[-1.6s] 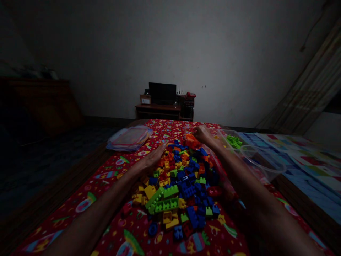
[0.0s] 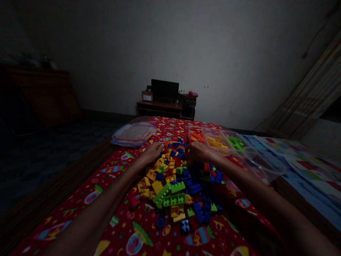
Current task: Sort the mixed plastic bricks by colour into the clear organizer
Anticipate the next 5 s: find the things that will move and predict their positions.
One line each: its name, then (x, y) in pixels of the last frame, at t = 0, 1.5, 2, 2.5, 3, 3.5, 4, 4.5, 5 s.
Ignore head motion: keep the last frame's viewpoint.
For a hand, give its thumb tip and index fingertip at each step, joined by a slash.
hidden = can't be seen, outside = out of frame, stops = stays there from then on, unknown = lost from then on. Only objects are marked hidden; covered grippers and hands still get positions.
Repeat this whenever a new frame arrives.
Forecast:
small orange brick: (166, 144) (166, 144) (166, 144) (166, 142) (180, 145) (192, 150) (202, 134) hidden hidden
yellow brick: hidden hidden hidden hidden hidden hidden (177, 141) (180, 142) (183, 145)
left hand: (164, 145)/(166, 147) (163, 146)/(164, 143) (162, 148)/(163, 144) (167, 145)/(170, 138) (182, 145)/(182, 144) (184, 140)/(181, 146) (175, 142)/(175, 140) (183, 147)/(183, 149) (195, 152)/(195, 152)
right hand: (188, 157)/(186, 155) (184, 148)/(185, 153) (194, 133)/(199, 138) (198, 138)/(198, 147) (201, 139)/(200, 145) (192, 151)/(195, 155) (203, 130)/(205, 136) (212, 132)/(210, 139) (203, 143)/(200, 143)

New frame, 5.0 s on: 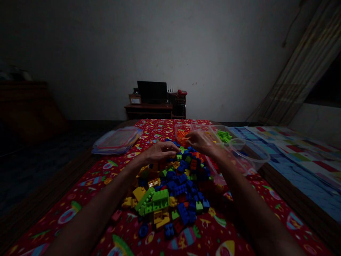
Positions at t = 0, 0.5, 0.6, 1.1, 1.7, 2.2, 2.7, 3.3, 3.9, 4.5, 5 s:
pile of mixed plastic bricks: (167, 187) (166, 185) (166, 185) (166, 185) (166, 185) (168, 184) (169, 180) (172, 187) (173, 194) stops
yellow brick: (168, 146) (172, 150) (177, 144) (207, 136) hidden hidden hidden hidden hidden hidden hidden
long green brick: (144, 198) (144, 198) (144, 198) (144, 198) (144, 198) (144, 198) (153, 186) (196, 151) (223, 129) hidden hidden
green brick: (160, 195) (160, 195) (160, 195) (160, 195) (160, 195) (160, 195) (158, 185) (156, 173) (169, 152) (174, 154) (219, 129)
long green brick: (157, 205) (157, 205) (157, 205) (157, 205) (157, 205) (157, 205) (157, 205) (157, 205) (157, 205) (157, 205) (165, 205)
left hand: (177, 152)/(179, 152) (155, 152)/(157, 152) (156, 154)/(158, 153) (154, 154)/(158, 152) (163, 155)/(167, 152) (149, 178)/(153, 160) (153, 191)/(151, 166) (162, 174)/(162, 165) (174, 152)/(173, 147) (174, 151)/(168, 151) (167, 195)/(170, 189)
right hand: (187, 141)/(184, 142) (176, 153)/(173, 152) (181, 146)/(178, 146) (209, 132)/(209, 130) (181, 155)/(176, 151) (184, 151)/(180, 149) (161, 202)/(161, 191) (181, 157)/(184, 154) (223, 129)/(224, 131) (173, 159)/(174, 156) (220, 133)/(219, 135)

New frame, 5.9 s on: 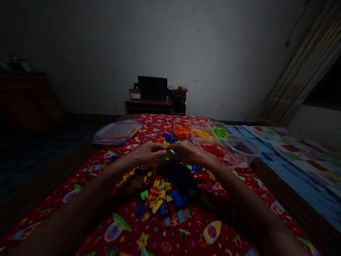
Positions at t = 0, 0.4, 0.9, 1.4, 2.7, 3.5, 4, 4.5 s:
pile of mixed plastic bricks: (166, 177) (166, 177) (166, 168) (167, 169) (163, 175) (163, 175) (164, 176) (166, 178)
long green brick: (166, 147) (200, 125) hidden hidden hidden hidden hidden hidden
left hand: (169, 153)/(165, 155) (165, 146)/(164, 148) (189, 209)/(203, 190) (183, 181)/(191, 175) unknown
right hand: (171, 158)/(166, 156) (203, 129)/(203, 131) (205, 131)/(203, 132) (191, 153)/(187, 153) (182, 134)/(183, 137) (190, 146)/(181, 145) (194, 143)/(187, 144) (189, 145)/(186, 147)

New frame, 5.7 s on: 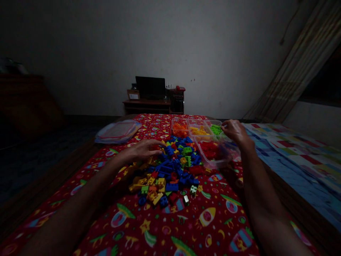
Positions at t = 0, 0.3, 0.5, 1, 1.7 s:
blue brick: hidden (168, 150) (166, 149) (228, 124) hidden
left hand: (163, 152)/(166, 148) (163, 150)/(165, 151) (162, 150)/(164, 152) (165, 151)/(167, 151) (166, 165)/(166, 161)
right hand: (221, 128)/(220, 129) (171, 151)/(168, 145) (172, 153)/(167, 148) (226, 127)/(224, 124) (176, 163)/(177, 162)

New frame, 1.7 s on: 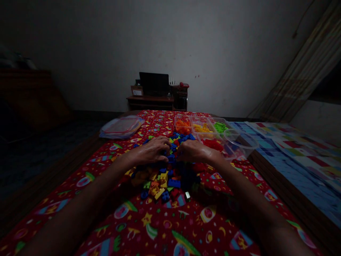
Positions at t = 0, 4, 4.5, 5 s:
blue brick: hidden (198, 155) (217, 130) hidden
left hand: (168, 161)/(168, 157) (149, 139)/(153, 140) (147, 147)/(152, 141) (149, 138)/(153, 139)
right hand: (178, 159)/(179, 158) (202, 154)/(201, 157) (219, 132)/(219, 130) (203, 134)/(204, 138)

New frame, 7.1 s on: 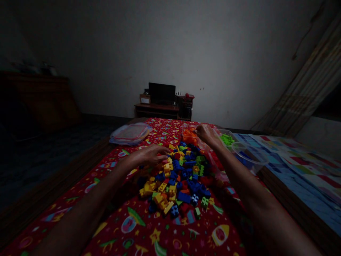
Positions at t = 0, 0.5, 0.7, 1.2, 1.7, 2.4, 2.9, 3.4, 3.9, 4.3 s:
yellow brick: hidden hidden hidden hidden (168, 158) (177, 153) (207, 132) hidden hidden hidden
yellow brick: hidden hidden hidden hidden hidden hidden hidden hidden (157, 156) (169, 152)
left hand: (168, 158)/(171, 155) (167, 164)/(171, 161) (167, 159)/(170, 158) (161, 160)/(165, 156) (169, 162)/(171, 160) (176, 151)/(176, 148) (170, 149)/(171, 148) (150, 154)/(149, 151) (158, 165)/(157, 162) (174, 160)/(176, 154)
right hand: (194, 131)/(198, 136) (193, 135)/(196, 142) (183, 153)/(182, 155) (187, 154)/(186, 157) (186, 154)/(183, 153) (179, 157)/(176, 152) (206, 134)/(208, 137) unknown

